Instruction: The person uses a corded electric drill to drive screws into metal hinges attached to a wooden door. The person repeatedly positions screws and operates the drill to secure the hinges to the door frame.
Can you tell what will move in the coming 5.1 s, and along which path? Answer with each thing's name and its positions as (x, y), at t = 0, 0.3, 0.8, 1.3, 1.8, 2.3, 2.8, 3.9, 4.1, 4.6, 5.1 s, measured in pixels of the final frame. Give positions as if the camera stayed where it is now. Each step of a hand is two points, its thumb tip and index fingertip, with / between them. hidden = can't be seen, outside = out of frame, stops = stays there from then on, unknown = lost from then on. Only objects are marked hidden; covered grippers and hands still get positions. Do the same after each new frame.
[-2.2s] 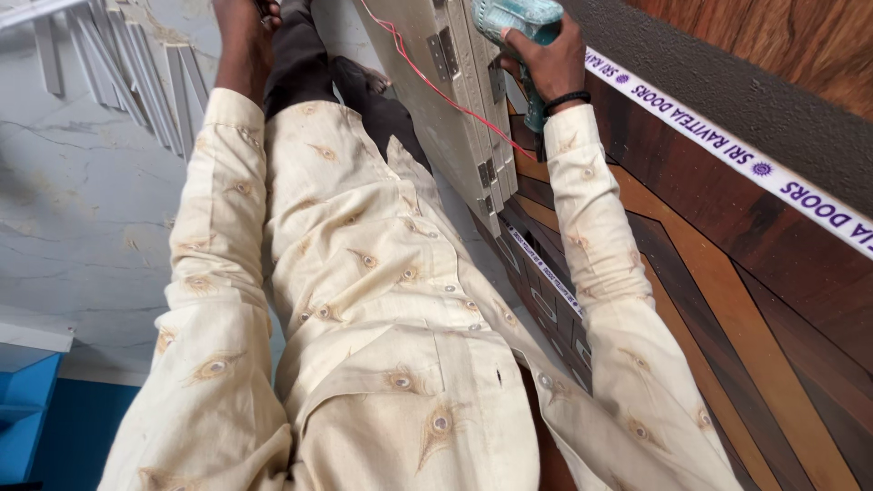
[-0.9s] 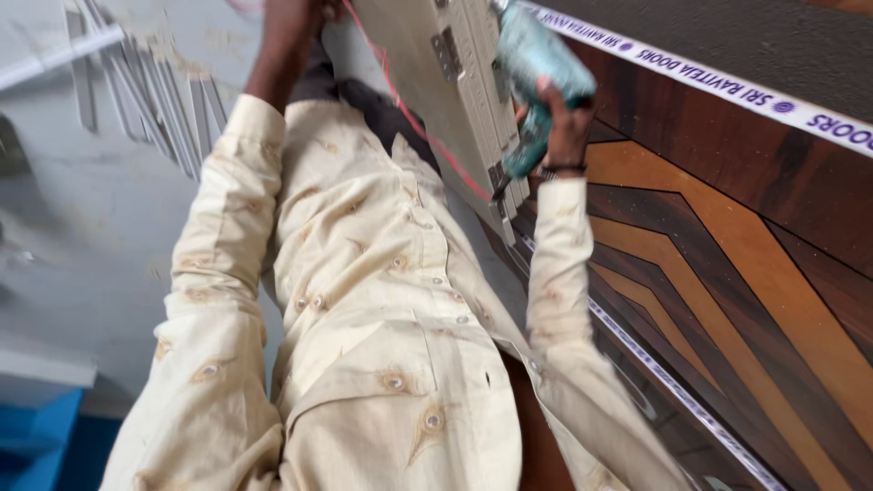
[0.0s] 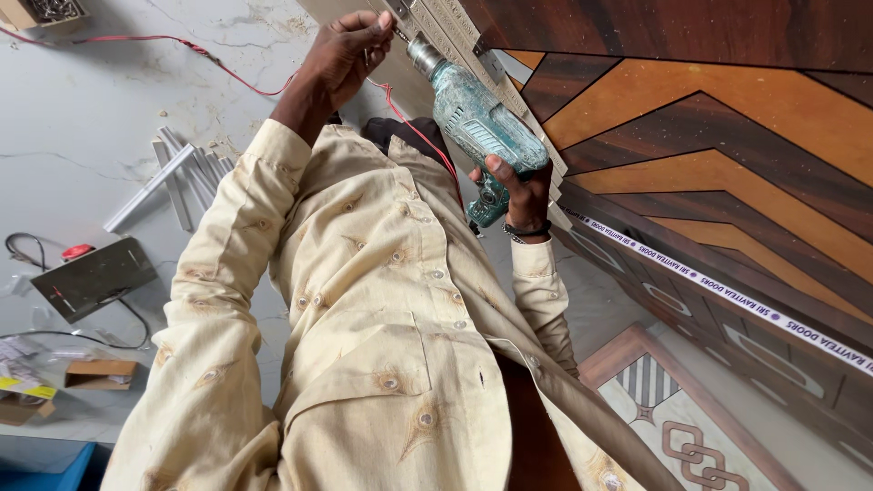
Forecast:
teal corded electric drill: (486, 125) (493, 127) (487, 111) (480, 23) (475, 1) outside outside outside outside outside (505, 40)
handful of metal screws: (375, 46) (387, 21) hidden hidden hidden hidden hidden hidden (220, 74) (221, 112) (226, 140)
left hand: (382, 20)/(384, 25) (385, 15)/(391, 24) (403, 18)/(412, 19) outside outside outside outside unknown
right hand: (494, 158)/(485, 148) (501, 162)/(490, 151) (491, 137)/(483, 135) (474, 29)/(485, 35) (466, 11)/(482, 22) outside outside outside outside outside unknown

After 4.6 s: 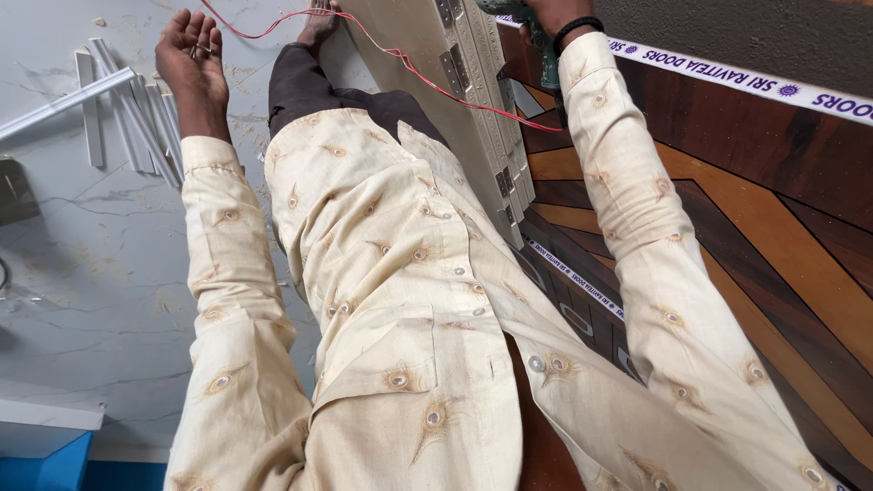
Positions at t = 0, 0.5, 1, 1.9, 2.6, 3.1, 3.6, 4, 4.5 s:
teal corded electric drill: (532, 20) (524, 76) (516, 130) (482, 243) (512, 232) (505, 226) (483, 208) (485, 199) (478, 196)
handful of metal screws: (199, 50) (195, 83) (266, 27) (468, 125) (338, 110) (236, 98) (168, 251) (208, 257) (208, 250)
left hand: (169, 9)/outside (180, 60)/(174, 25) (282, 22)/(275, 7) (464, 130)/(464, 124) outside (253, 94)/(242, 83) (185, 243)/(175, 235) (226, 250)/(216, 247) (225, 244)/(216, 242)

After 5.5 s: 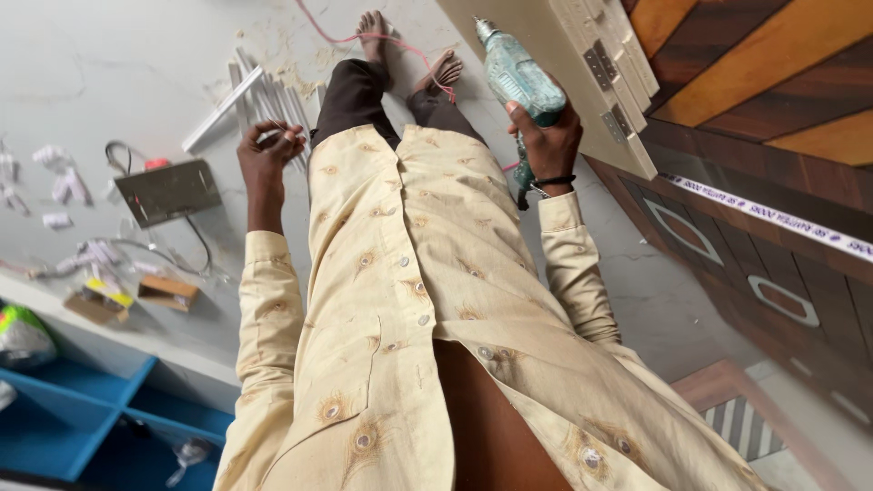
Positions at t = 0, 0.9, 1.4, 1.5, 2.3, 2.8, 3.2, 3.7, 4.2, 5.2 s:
teal corded electric drill: (521, 82) outside outside outside outside outside outside outside outside outside
handful of metal screws: (271, 135) outside outside outside outside outside outside outside outside outside
left hand: (291, 132)/(285, 126) outside outside outside outside outside outside outside outside outside
right hand: (512, 105)/(530, 78) (516, 7)/outside (551, 14)/(556, 9) (560, 13)/(559, 14) outside outside outside outside outside outside

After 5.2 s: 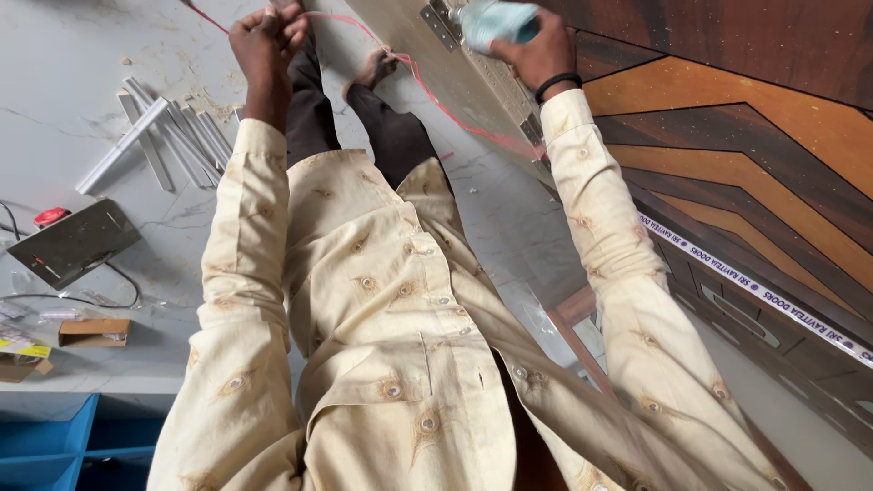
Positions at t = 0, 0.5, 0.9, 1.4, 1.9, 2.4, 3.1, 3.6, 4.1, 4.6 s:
teal corded electric drill: (498, 27) (524, 57) (543, 135) (550, 158) (536, 130) (513, 93) (524, 63) (524, 59) (516, 50) (510, 37)
handful of metal screws: (273, 20) (297, 1) outside outside hidden hidden hidden hidden hidden hidden
left hand: outside/(271, 1) (306, 1)/outside outside outside outside (453, 41)/(456, 21) (465, 71)/(459, 22) (462, 70)/(461, 23) (371, 44)/(360, 4) (277, 53)/(266, 19)
right hand: (490, 34)/(513, 15) (516, 75)/(523, 73) (533, 166)/(562, 126) (541, 190)/(570, 149) (520, 155)/(556, 121) (502, 111)/(529, 79) (521, 69)/(531, 73) (522, 64)/(534, 72) (514, 53)/(536, 52) (512, 47)/(537, 25)

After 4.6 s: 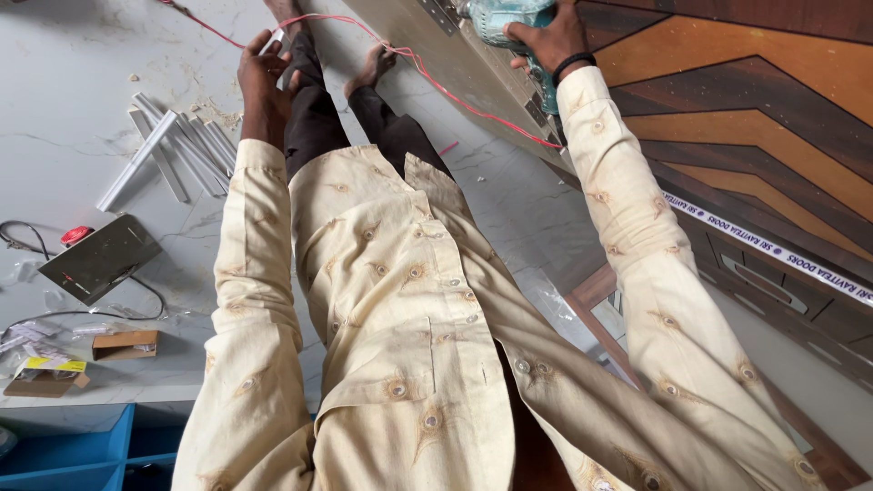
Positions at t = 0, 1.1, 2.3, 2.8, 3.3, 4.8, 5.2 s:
teal corded electric drill: (507, 19) (512, 5) (322, 149) (361, 121) (408, 141) (471, 221) (461, 245)
handful of metal screws: hidden hidden hidden hidden hidden (398, 253) (376, 250)
left hand: (280, 56)/(267, 23) (115, 221)/(107, 206) unknown
right hand: (510, 29)/(534, 4) outside (303, 144)/(336, 157) (339, 133)/(377, 141) (411, 162)/(414, 163) (464, 245)/(460, 217) (457, 264)/(454, 237)

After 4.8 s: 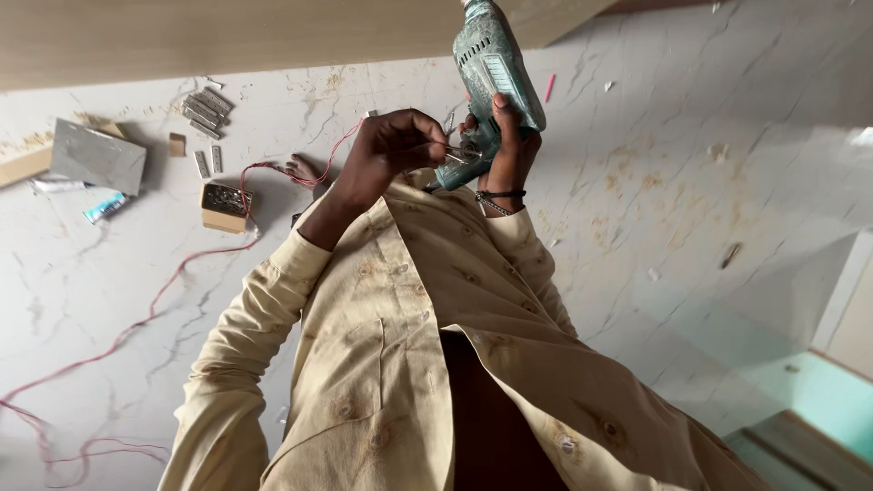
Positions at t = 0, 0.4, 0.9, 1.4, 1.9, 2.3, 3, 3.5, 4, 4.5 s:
teal corded electric drill: (496, 79) (512, 109) (513, 144) (556, 163) (655, 151) (708, 136) (856, 9) outside outside outside
handful of metal screws: (456, 151) (423, 153) (431, 169) (516, 200) (623, 157) (693, 139) (821, 32) outside outside outside
left hand: (434, 153)/(437, 145) (401, 154)/(413, 143) (412, 168)/(419, 156) (503, 191)/(511, 187) (612, 160)/(612, 158) (686, 146)/(685, 140) outside/(726, 13) outside outside/(804, 7) outside
right hand: (501, 100)/(493, 88) (515, 124)/(509, 111) (511, 169)/(514, 151) (542, 194)/(547, 168) (636, 188)/(642, 164) (685, 170)/(694, 147) (828, 45)/(845, 17) outside outside outside

